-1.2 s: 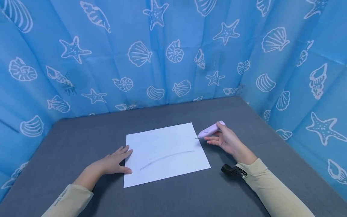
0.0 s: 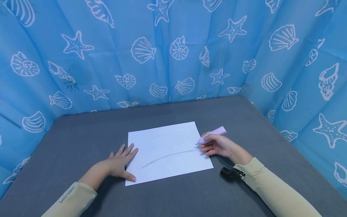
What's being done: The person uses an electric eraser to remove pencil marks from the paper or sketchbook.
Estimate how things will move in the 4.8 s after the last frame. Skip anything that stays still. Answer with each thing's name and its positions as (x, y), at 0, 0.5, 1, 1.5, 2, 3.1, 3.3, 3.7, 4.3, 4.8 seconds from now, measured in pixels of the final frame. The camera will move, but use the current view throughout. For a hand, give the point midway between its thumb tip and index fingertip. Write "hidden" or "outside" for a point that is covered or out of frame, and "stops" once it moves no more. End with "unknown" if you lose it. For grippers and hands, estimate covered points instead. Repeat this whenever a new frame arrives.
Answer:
right hand: (206, 139) (206, 143) (205, 145) stops

